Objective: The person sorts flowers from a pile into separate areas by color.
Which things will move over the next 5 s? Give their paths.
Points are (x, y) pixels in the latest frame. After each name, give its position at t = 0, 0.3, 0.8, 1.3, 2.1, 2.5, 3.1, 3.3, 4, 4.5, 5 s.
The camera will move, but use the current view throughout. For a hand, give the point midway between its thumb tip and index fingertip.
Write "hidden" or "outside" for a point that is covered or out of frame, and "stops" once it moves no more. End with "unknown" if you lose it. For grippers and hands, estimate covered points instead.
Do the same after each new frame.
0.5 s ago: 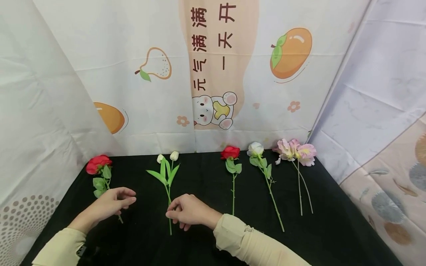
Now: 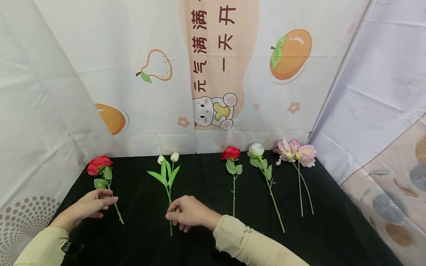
large red rose with leafy stem: (107, 184) (107, 184) (107, 184) (107, 184) (107, 183) (105, 183) (112, 182) (125, 177) (161, 164) (180, 156) (193, 156)
left hand: (116, 196) (111, 199) (112, 198) (113, 199) (112, 197) (112, 198) (117, 195) (127, 190) (167, 181) (189, 174) (201, 172)
right hand: (170, 219) (171, 219) (171, 220) (171, 220) (170, 223) (171, 224) (171, 222) (171, 221) (178, 204) (192, 198) (206, 198)

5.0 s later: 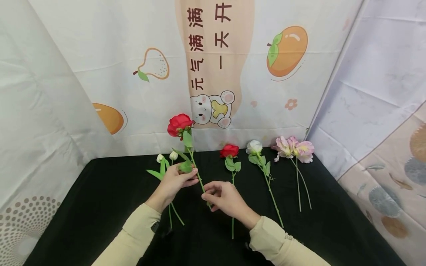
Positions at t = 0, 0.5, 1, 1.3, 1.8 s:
large red rose with leafy stem: (191, 154) (203, 162) (211, 170) (217, 175) (220, 180)
left hand: (200, 170) (210, 177) (219, 186) stops
right hand: (205, 195) (215, 198) (224, 203) (230, 204) (231, 203)

